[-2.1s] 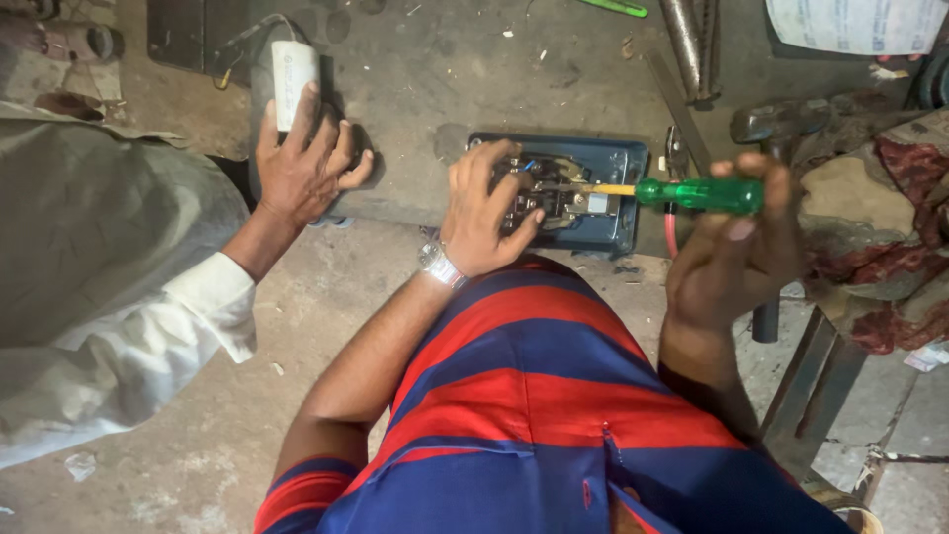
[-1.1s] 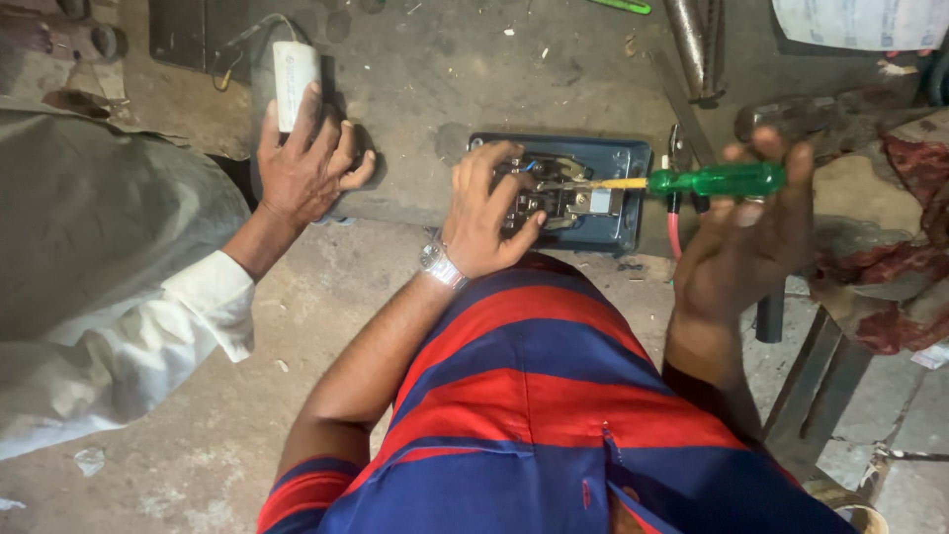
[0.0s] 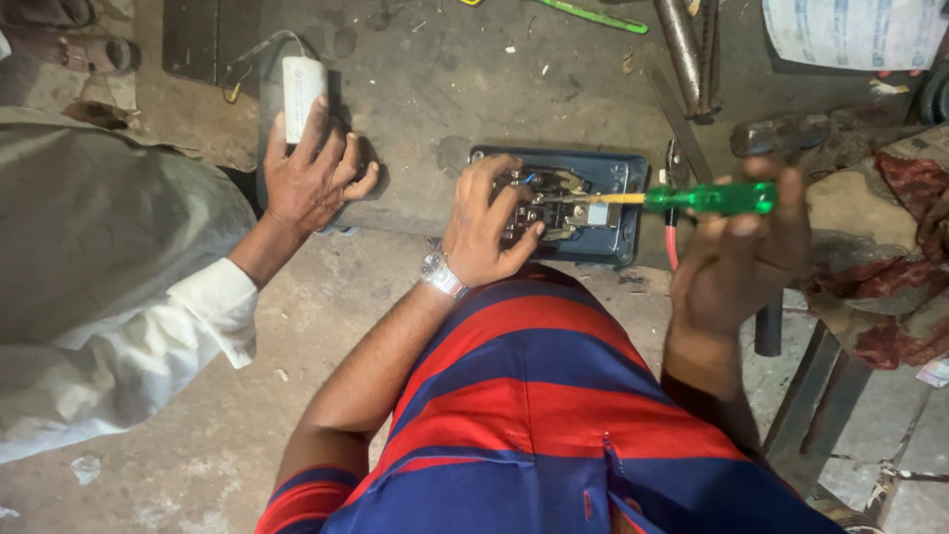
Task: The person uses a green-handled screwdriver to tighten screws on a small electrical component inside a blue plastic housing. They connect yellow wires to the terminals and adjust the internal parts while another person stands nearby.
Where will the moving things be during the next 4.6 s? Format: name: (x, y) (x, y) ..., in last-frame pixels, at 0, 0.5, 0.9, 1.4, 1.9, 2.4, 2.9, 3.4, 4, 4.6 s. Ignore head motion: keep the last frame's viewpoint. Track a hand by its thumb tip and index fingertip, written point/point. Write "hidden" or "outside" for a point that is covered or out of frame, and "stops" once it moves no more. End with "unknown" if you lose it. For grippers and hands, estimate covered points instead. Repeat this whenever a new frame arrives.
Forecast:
green-handled screwdriver: (673, 199) (664, 207) (738, 235) (721, 250) (662, 212) (608, 216) (604, 223) (596, 224) (584, 222) (601, 199)
small metal screw: hidden hidden hidden hidden hidden (533, 204) (550, 206) (552, 210) (544, 196) (560, 185)
left hand: (539, 225)/(525, 195) (535, 213)/(527, 192) (538, 204)/(525, 191) (531, 206)/(524, 191) (533, 206)/(523, 199) (541, 214)/(531, 205) (542, 217)/(550, 188) (547, 217)/(546, 203) (538, 203)/(539, 193) (527, 193)/(536, 175)
right hand: (749, 225)/(785, 188) (749, 230)/(757, 199) (835, 241)/(844, 206) (815, 244)/(809, 213) (636, 204)/(649, 165) (571, 211)/(575, 180) (554, 219)/(564, 204) (559, 212)/(563, 203) (549, 208)/(551, 192) (563, 192)/(568, 176)

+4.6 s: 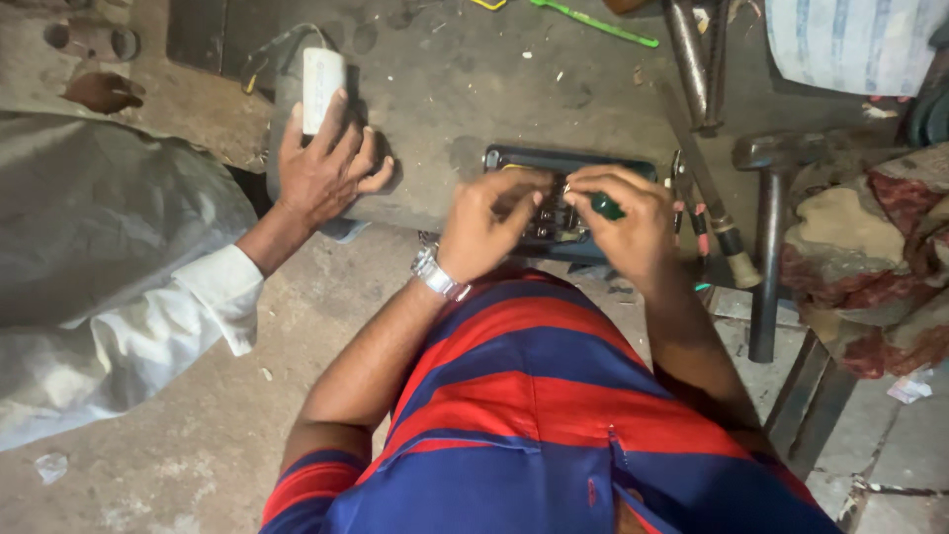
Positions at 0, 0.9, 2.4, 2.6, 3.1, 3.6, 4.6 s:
green-handled screwdriver: (605, 205) (587, 211) (585, 207) (581, 207) (585, 210) (582, 210) (569, 213)
small metal screw: (565, 190) (548, 201) (546, 199) (542, 201) (546, 205) (547, 202) hidden
right hand: (567, 197)/(574, 181) (555, 208)/(558, 194) (550, 204)/(558, 192) (548, 202)/(562, 192) (551, 206)/(561, 193) stops

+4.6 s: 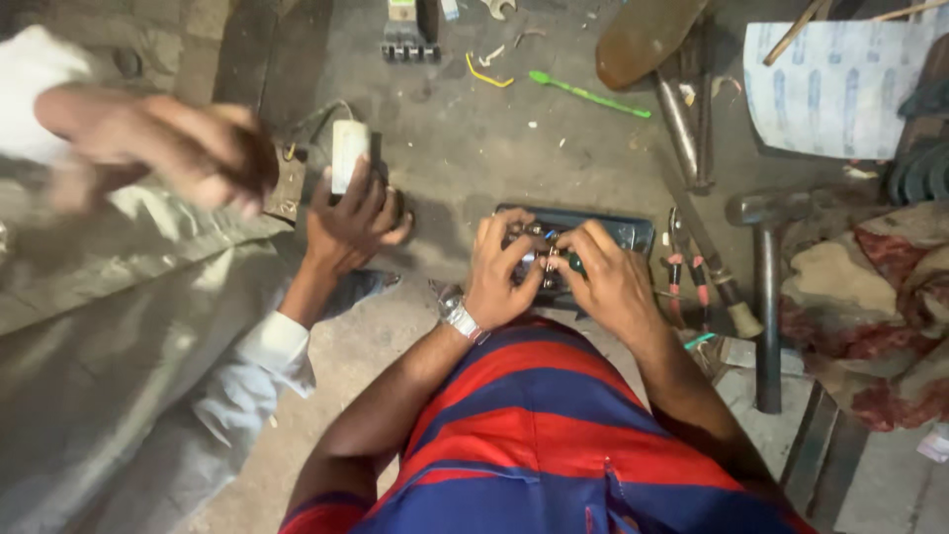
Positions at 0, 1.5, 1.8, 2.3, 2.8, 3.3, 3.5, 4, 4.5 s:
green-handled screwdriver: (574, 263) (671, 304) (659, 300) (658, 295) (655, 269) (657, 263) (660, 262) (670, 264) (655, 259)
left hand: (541, 260)/(541, 244) (566, 278)/(536, 223) (567, 264)/(536, 216) (561, 261)/(533, 215) (560, 263)/(532, 218) (505, 246)/(501, 217) (475, 232)/(487, 210) (486, 222)/(491, 209) (497, 228)/(489, 204)
right hand: (556, 258)/(564, 249) (793, 345)/(756, 336) (758, 331)/(735, 316) (762, 309)/(727, 303) (742, 296)/(739, 258) (722, 291)/(755, 245) (723, 297)/(754, 250) (738, 281)/(749, 248) (720, 281)/(733, 239)

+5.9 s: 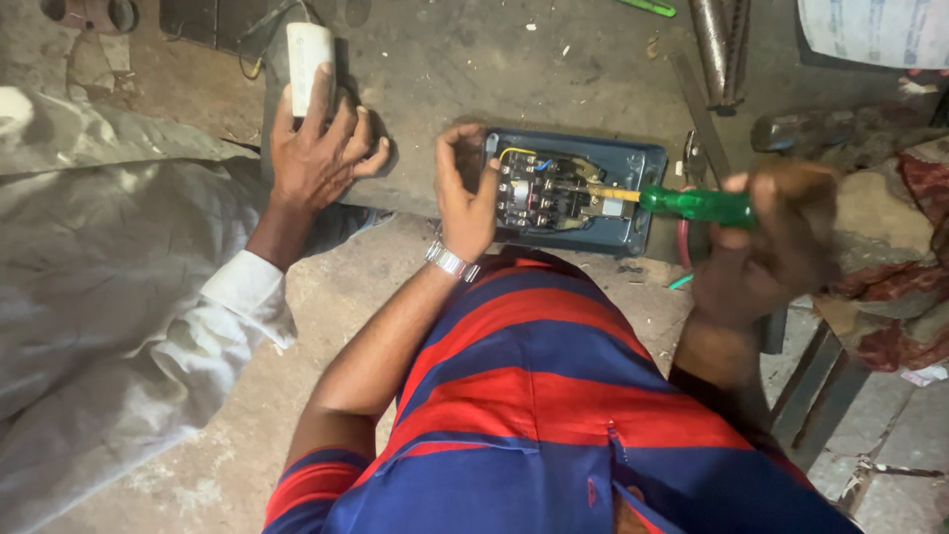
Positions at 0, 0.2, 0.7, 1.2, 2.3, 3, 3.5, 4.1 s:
green-handled screwdriver: (663, 200) (663, 198) (666, 197) (661, 204) (664, 232) (661, 236) (661, 224) (662, 220)
left hand: (493, 160)/(473, 129) (493, 161)/(473, 128) (492, 160)/(474, 129) (492, 162)/(472, 129) (558, 213)/(524, 134) (554, 212)/(522, 137) (557, 212)/(528, 137) (560, 212)/(533, 136)
right hand: (735, 229)/(756, 173) (737, 225)/(761, 166) (749, 233)/(775, 170) (732, 234)/(756, 184) (666, 238)/(764, 223) (719, 274)/(758, 241) (732, 265)/(757, 217) (735, 261)/(757, 220)

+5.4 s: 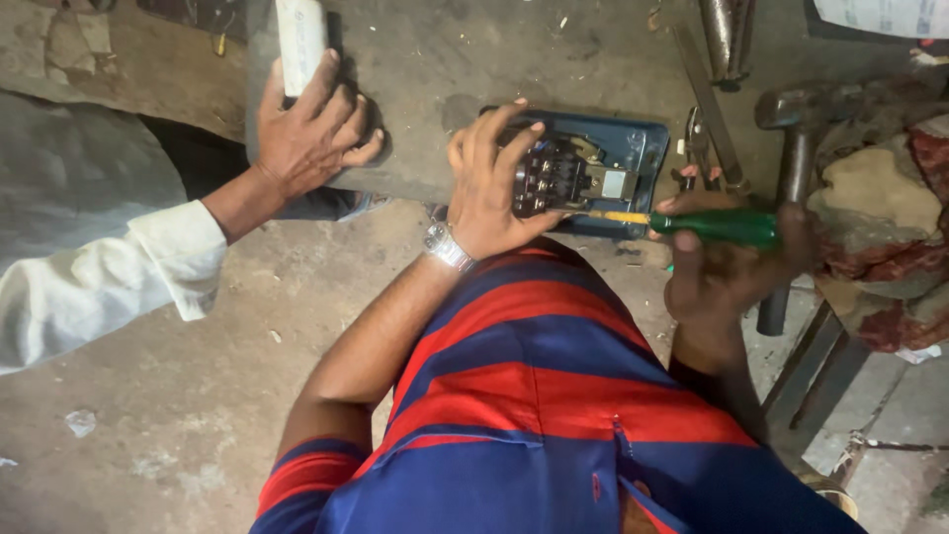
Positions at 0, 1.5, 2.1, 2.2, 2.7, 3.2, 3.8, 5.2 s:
green-handled screwdriver: (678, 223) (659, 237) (656, 241) (657, 238) (659, 234) (657, 243) (661, 236) (651, 213)
left hand: (565, 210)/(535, 125) (554, 206)/(534, 129) (557, 211)/(537, 130) (557, 208)/(537, 128) (558, 210)/(535, 129) (559, 209)/(535, 130) (558, 210)/(535, 130) (516, 171)/(501, 120)
right hand: (681, 228)/(783, 206) (737, 270)/(741, 217) (730, 308)/(750, 257) (738, 284)/(754, 243) (756, 273)/(757, 226) (723, 292)/(749, 247) (740, 288)/(758, 233) (632, 216)/(740, 180)

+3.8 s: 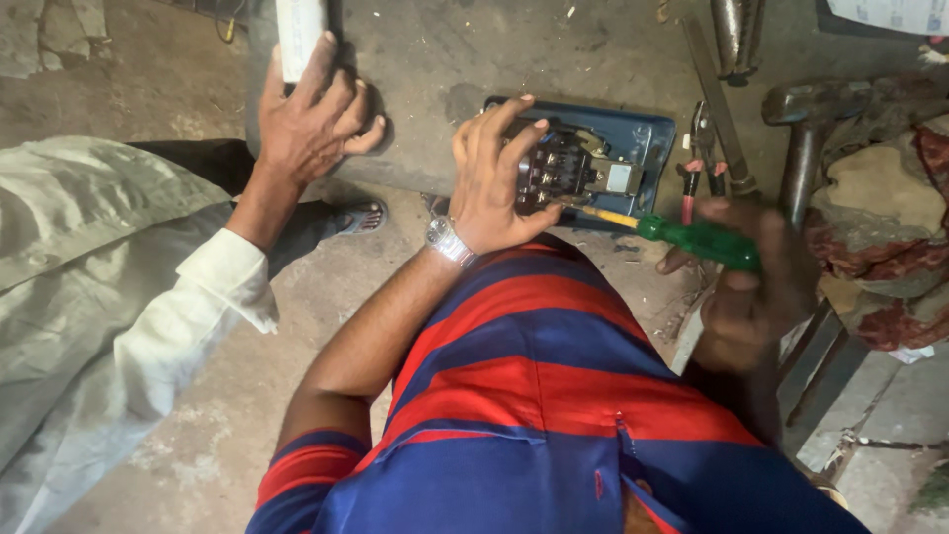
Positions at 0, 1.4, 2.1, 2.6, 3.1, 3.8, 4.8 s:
green-handled screwdriver: (666, 231) (655, 208) (622, 207) (779, 150) (723, 127) (696, 100) (675, 101)
blue housing with electrical contactor: (575, 166) (566, 169) (535, 172) (536, 177) (543, 172) (539, 164) (513, 159)
left hand: (560, 203)/(539, 122) (518, 164)/(504, 111) (494, 167)/(496, 134) (498, 168)/(497, 134) (504, 164)/(501, 129) (502, 150)/(499, 112) (473, 141)/(460, 98)
right hand: (744, 284)/(765, 229) (636, 210)/(747, 175) (595, 210)/(672, 183) (737, 167)/(841, 167) (702, 143)/(749, 104) (686, 122)/(730, 71) (677, 118)/(709, 73)

